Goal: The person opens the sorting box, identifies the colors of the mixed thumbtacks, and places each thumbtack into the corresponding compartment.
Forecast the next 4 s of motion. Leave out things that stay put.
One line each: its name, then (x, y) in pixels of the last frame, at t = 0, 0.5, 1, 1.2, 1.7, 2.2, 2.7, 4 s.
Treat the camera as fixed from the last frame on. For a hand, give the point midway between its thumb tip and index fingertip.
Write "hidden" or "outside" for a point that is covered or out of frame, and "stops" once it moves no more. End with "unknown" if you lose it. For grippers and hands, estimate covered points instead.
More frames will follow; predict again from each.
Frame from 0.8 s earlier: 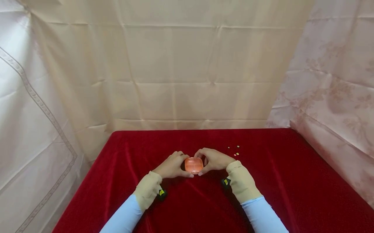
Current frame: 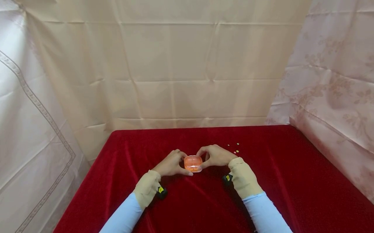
right hand: (198, 163) (198, 164) (199, 163) (199, 163) (198, 161) (198, 157) (199, 152) (200, 150)

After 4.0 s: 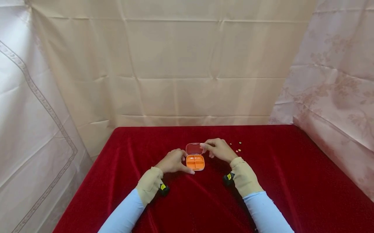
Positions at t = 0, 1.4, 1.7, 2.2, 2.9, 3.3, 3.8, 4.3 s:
right hand: (202, 148) (214, 145) (217, 145) (225, 143) (230, 144) (235, 146) (237, 147) (238, 150)

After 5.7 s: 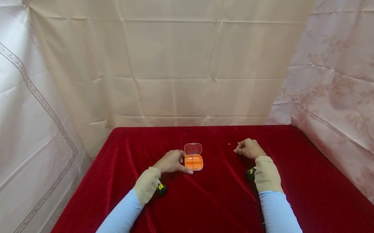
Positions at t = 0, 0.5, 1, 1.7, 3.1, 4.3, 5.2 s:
pink thumbtack: (235, 151) (234, 143) (238, 138) (234, 138) (230, 139) (225, 139) (218, 140)
right hand: (236, 152) (234, 144) (237, 141) (236, 141) (230, 142) (225, 141) (219, 142)

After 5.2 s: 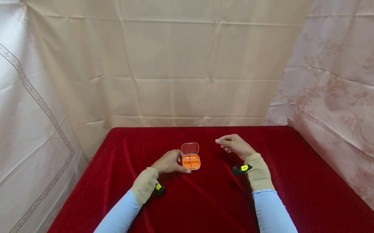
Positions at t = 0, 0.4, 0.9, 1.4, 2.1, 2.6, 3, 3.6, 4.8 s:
pink thumbtack: (216, 140) (214, 142) (211, 142) (209, 144) (206, 145) (204, 147) (201, 148) (198, 151) (193, 155)
right hand: (217, 142) (216, 144) (213, 144) (211, 146) (208, 147) (206, 148) (203, 150) (200, 152) (194, 156)

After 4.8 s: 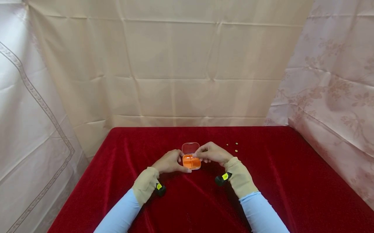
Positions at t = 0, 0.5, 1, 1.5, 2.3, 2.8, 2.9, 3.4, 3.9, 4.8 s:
pink thumbtack: (193, 155) (192, 157) (191, 158) (189, 161) (189, 163) stops
right hand: (195, 156) (193, 158) (192, 160) (190, 162) (190, 163) (190, 163) (191, 163) (191, 159) (197, 154) (203, 149)

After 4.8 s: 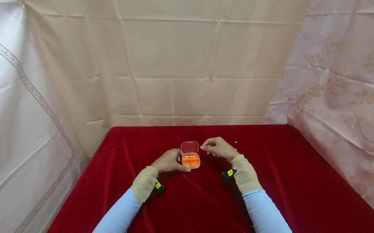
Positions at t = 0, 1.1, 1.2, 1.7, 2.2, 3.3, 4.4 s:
right hand: (203, 148) (211, 144) (211, 144) (216, 142) (220, 141) (231, 141) (236, 149)

